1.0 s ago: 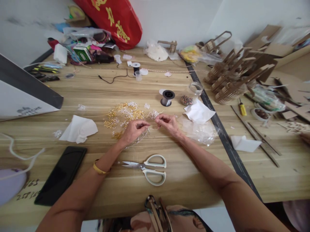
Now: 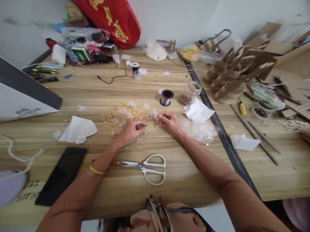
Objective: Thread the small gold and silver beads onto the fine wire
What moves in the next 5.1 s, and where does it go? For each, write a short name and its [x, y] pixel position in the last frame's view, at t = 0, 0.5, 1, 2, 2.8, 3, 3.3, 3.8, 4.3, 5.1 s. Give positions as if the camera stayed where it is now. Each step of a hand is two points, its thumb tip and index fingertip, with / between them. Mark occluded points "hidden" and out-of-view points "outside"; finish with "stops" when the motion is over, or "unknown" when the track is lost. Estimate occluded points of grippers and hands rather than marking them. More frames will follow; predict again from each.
right hand: [158, 116]/[158, 119] [163, 112]/[161, 116] [165, 110]/[162, 114] [163, 114]/[160, 113] [161, 116]/[159, 115] [160, 116]/[158, 115] [152, 122]/[152, 120] [145, 130]/[146, 128] [147, 128]/[146, 127] [148, 126]/[147, 127]

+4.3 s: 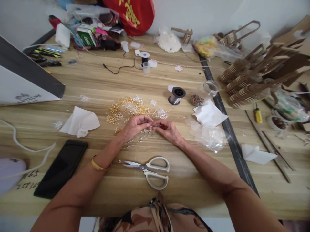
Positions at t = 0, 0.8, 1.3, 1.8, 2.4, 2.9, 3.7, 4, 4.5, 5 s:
right hand: [153, 128]/[152, 127] [155, 126]/[153, 127] [154, 125]/[153, 125] [155, 125]/[155, 124] [154, 125]/[156, 126] [155, 125]/[155, 125] [155, 124]/[155, 125] [156, 123]/[156, 124] [155, 125]/[153, 125] [154, 126]/[154, 126]

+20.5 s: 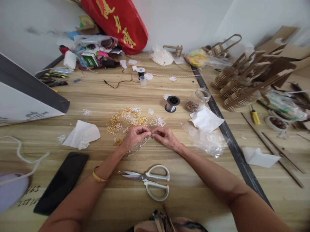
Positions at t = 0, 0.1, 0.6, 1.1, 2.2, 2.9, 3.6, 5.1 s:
right hand: [152, 135]/[151, 136] [152, 135]/[151, 136] [152, 133]/[152, 135] [152, 135]/[154, 134] [153, 136]/[153, 137] [153, 133]/[154, 134] [152, 135]/[154, 136] [164, 130]/[160, 132]

